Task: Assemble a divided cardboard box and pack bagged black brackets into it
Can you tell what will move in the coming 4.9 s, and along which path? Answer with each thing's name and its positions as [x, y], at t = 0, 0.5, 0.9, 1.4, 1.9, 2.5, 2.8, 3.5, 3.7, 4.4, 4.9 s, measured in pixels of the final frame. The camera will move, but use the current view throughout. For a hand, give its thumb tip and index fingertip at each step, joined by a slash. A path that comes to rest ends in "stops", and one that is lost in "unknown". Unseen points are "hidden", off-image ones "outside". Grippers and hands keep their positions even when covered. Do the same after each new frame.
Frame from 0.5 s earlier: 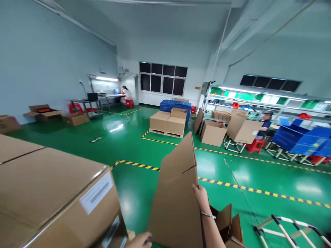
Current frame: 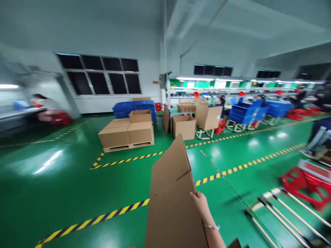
folding brown cardboard box: [172, 200] [213, 168] [264, 156] [298, 161] [325, 167] [329, 168] outside outside outside [321, 175] [317, 176]
right hand: [191, 194]/[195, 200] [224, 168]/[225, 171] [273, 160]/[274, 165] [312, 164]/[312, 165] outside outside outside outside outside unknown

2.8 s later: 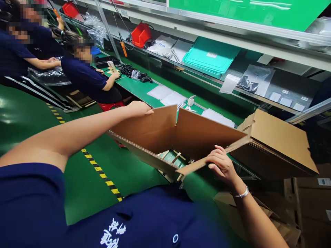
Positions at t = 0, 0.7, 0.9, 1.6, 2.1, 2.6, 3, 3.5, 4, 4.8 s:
folding brown cardboard box: [173, 140] [177, 147] [174, 147] [170, 151] [170, 153] [169, 154] [169, 149] [173, 154] [169, 152] [169, 152]
blue and orange tape dispenser: [184, 119] [184, 119] [184, 119] [184, 119] [184, 119] [184, 119] [183, 115] [171, 138] [169, 142] [163, 142]
left hand: [153, 114]/[145, 116] [146, 120]/[150, 116] [163, 128]/[163, 120] [170, 146]/[175, 142] [147, 134]/[146, 131] [150, 133]/[147, 133] [149, 133]/[147, 132] [150, 134]/[147, 132] [151, 136]/[155, 141] [122, 136]/[119, 138]
right hand: [207, 162]/[204, 164] [208, 155]/[200, 146] [197, 148]/[193, 135] unknown

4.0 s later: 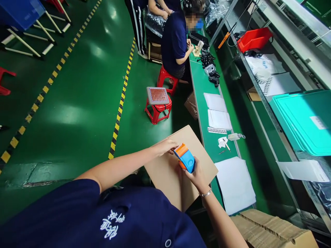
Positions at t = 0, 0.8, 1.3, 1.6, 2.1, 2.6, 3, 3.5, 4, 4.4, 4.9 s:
folding brown cardboard box: [180, 171] [180, 171] [178, 171] [177, 171] [175, 170] [177, 169] [180, 171] [180, 166] [176, 160] stops
blue and orange tape dispenser: [185, 158] [179, 151] [179, 152] [179, 152] [176, 152] [211, 208] [207, 206] [204, 214] [203, 227] outside outside
left hand: [179, 142]/[177, 149] [158, 115]/[154, 115] unknown
right hand: [184, 169]/[191, 156] [179, 159]/[181, 147] [180, 158]/[181, 147] [179, 158]/[182, 147] [176, 156]/[180, 145] [216, 221]/[214, 204] [212, 223]/[212, 205] [208, 226]/[207, 211] [204, 233]/[208, 223] outside outside

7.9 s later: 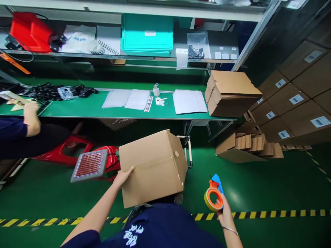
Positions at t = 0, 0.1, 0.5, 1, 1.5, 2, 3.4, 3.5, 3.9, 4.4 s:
folding brown cardboard box: [158, 158] [157, 159] [172, 148] [175, 139] [180, 136] [180, 136] [183, 135] stops
blue and orange tape dispenser: [215, 194] [216, 190] [196, 171] [195, 139] [187, 167] [183, 162] [228, 175] [231, 176] [217, 173] [225, 144]
right hand: [221, 195]/[218, 195] [224, 190]/[218, 190] [206, 175]/[199, 173] [204, 141]/[199, 138] [192, 176]/[192, 161] [193, 170]/[188, 156] [236, 184]/[226, 171] [241, 186]/[230, 173] [223, 181]/[214, 170] [225, 142]/[222, 139]

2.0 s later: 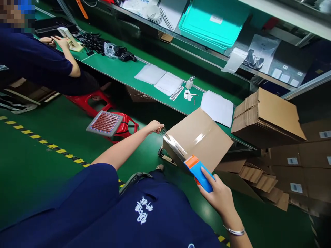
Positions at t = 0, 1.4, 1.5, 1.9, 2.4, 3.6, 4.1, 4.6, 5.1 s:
folding brown cardboard box: [199, 141] [202, 142] [202, 142] [202, 142] [203, 144] [212, 149] [215, 148] [214, 144] [213, 145]
blue and orange tape dispenser: [199, 173] [234, 206] [237, 209] [221, 197] [242, 172] [238, 127] stops
left hand: [166, 126]/[162, 128] [171, 131]/[166, 135] [171, 131]/[166, 135] [171, 131]/[165, 135] [174, 132]/[170, 137] [202, 109]/[199, 110] [205, 118]/[202, 111] [209, 133]/[206, 124] [204, 176]/[192, 173]
right hand: [202, 184]/[203, 168] [236, 218]/[230, 200] [240, 223]/[233, 203] [222, 206]/[217, 191] [241, 170]/[238, 165] [232, 138]/[226, 137] [227, 135]/[223, 134] unknown

